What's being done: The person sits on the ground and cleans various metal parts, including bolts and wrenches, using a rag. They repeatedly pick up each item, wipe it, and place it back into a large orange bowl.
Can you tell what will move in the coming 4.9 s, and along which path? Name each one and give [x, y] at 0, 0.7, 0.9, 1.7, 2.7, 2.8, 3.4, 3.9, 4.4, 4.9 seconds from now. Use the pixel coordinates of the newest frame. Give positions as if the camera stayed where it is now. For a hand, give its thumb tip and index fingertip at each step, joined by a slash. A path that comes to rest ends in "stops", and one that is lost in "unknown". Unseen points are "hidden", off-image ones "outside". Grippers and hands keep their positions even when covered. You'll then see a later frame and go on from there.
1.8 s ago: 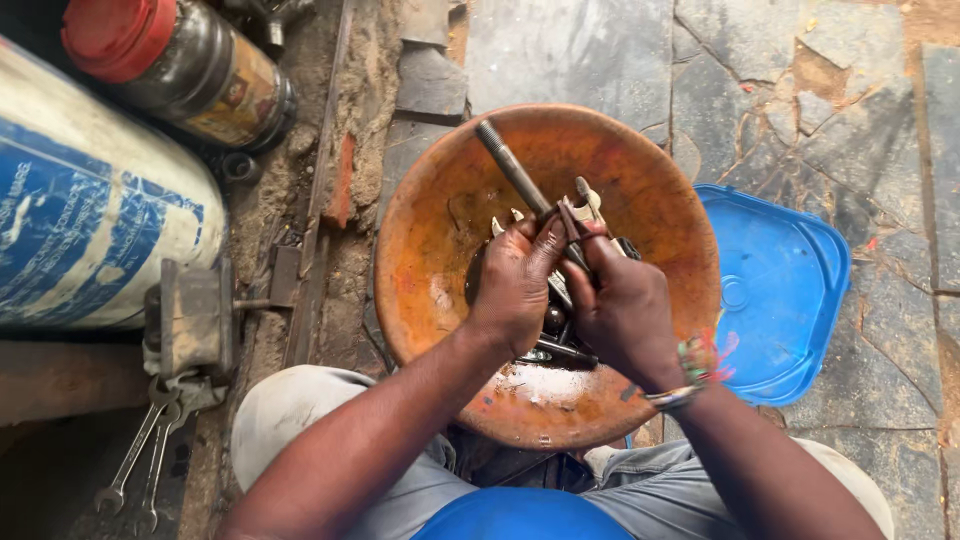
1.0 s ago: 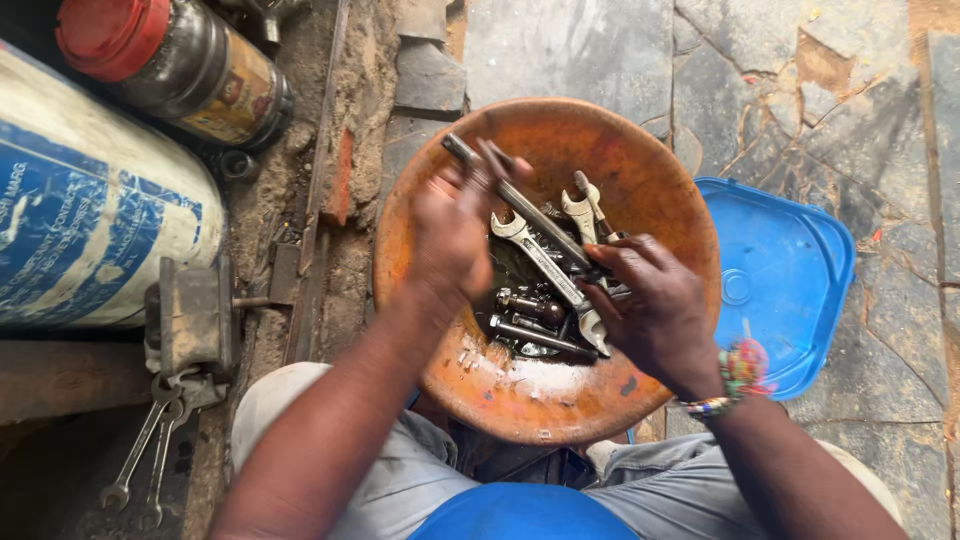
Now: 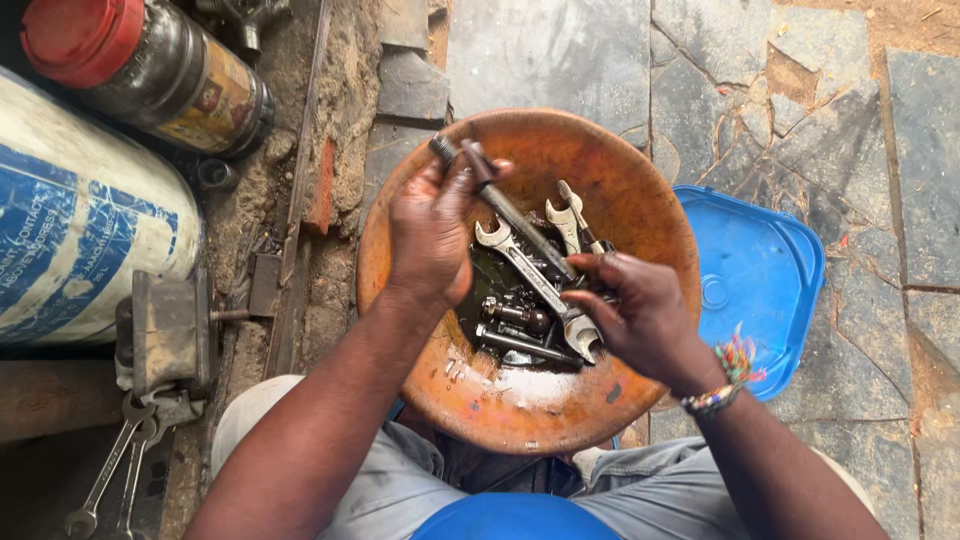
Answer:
long steel hex bolt: [507, 210] [510, 209] [526, 176] [588, 266] [537, 262] [549, 246] [533, 213] [533, 204] [516, 214] [531, 241]
small brown abrasive cloth: [477, 162] [482, 163] [567, 227] hidden hidden hidden [525, 244] [545, 237] [506, 169] [514, 177]
left hand: [475, 156]/[489, 149] [504, 167]/[522, 160] [559, 221]/[577, 221] [566, 260]/[577, 254] [537, 251]/[558, 235] [522, 241]/[553, 218] [500, 225]/[531, 202] [542, 234]/[541, 220] [500, 163]/[513, 173] [511, 170]/[528, 181]
right hand: [569, 295]/[568, 265] [558, 296]/[573, 263] [560, 291]/[578, 254] [651, 236]/[610, 265] [579, 291]/[561, 304] [585, 278]/[567, 295] [555, 274]/[549, 272] [556, 263]/[548, 280] [532, 259]/[541, 269] [550, 286]/[553, 308]

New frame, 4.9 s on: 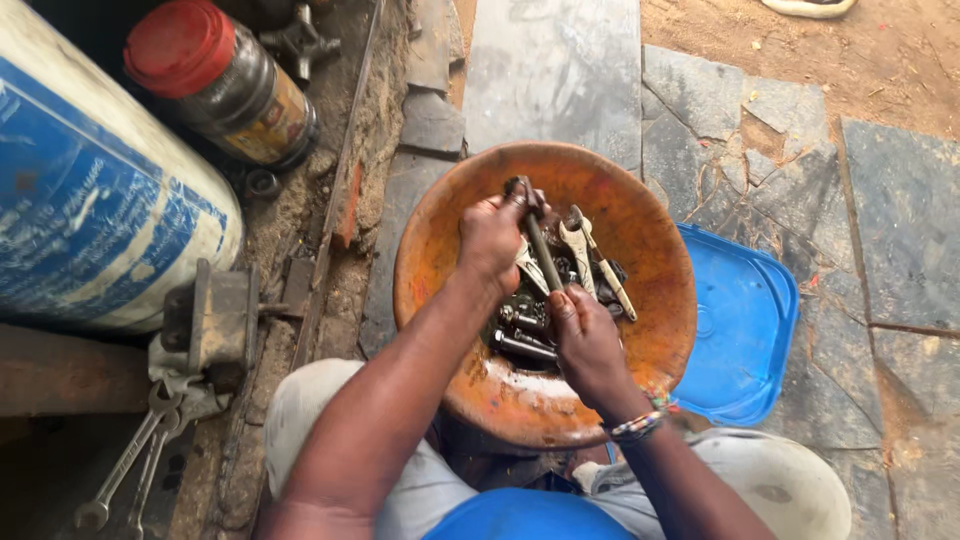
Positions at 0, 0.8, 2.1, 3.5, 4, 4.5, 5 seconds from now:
long steel hex bolt: [542, 252] [553, 223] [562, 278] [563, 259] [555, 250] [561, 253] [552, 251]
small brown abrasive cloth: [526, 193] [572, 235] [569, 240] [564, 237] [537, 220] [568, 233] [542, 233]
left hand: [524, 187]/[540, 198] [562, 220]/[574, 232] [556, 233]/[574, 244] [554, 227]/[570, 232] [537, 212]/[553, 225] [556, 239]/[576, 243] [542, 226]/[564, 244]
right hand: [560, 292]/[561, 314] [571, 269]/[577, 282] [552, 322]/[546, 322] [589, 294]/[575, 317] [576, 296]/[585, 284] [593, 286]/[572, 326] [572, 290]/[582, 270]

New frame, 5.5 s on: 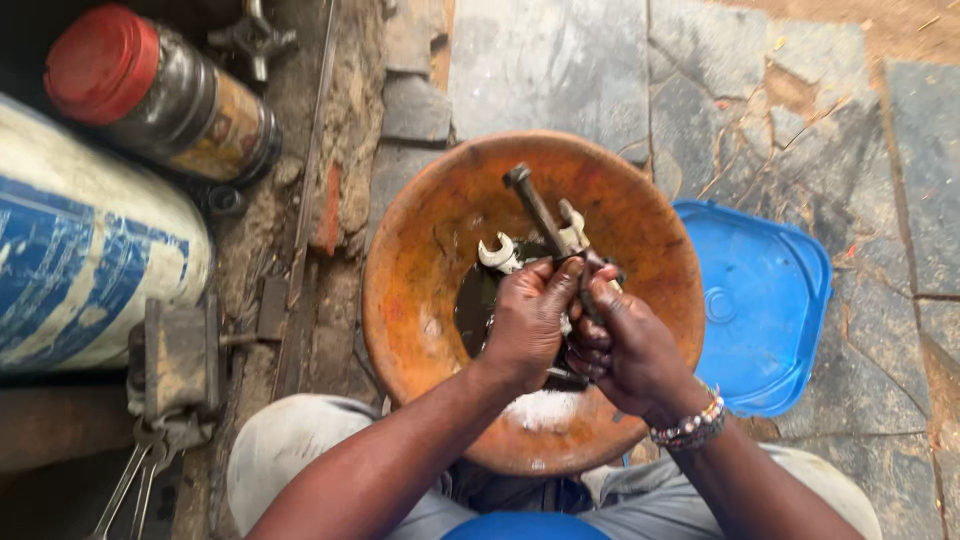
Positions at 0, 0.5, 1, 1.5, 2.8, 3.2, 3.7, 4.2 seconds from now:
long steel hex bolt: [555, 240] [541, 249] [542, 227] [552, 231] [530, 252] [531, 258] [527, 252] [534, 238]
small brown abrasive cloth: [585, 264] [518, 206] [563, 258] [572, 245] [490, 203] [494, 203] [509, 220] [519, 201]
left hand: [578, 253]/[598, 258] [521, 214]/[542, 221] [568, 244]/[585, 254] [567, 247]/[586, 252] [491, 198]/[513, 199] [499, 200]/[522, 199] [505, 219]/[525, 223] [519, 210]/[543, 213]
right hand: [594, 284]/[580, 315] [577, 306]/[568, 322] [573, 288]/[571, 299] [585, 294]/[584, 279] [576, 316]/[588, 304] [577, 318]/[584, 316] [562, 319]/[568, 307] [568, 315]/[562, 322]

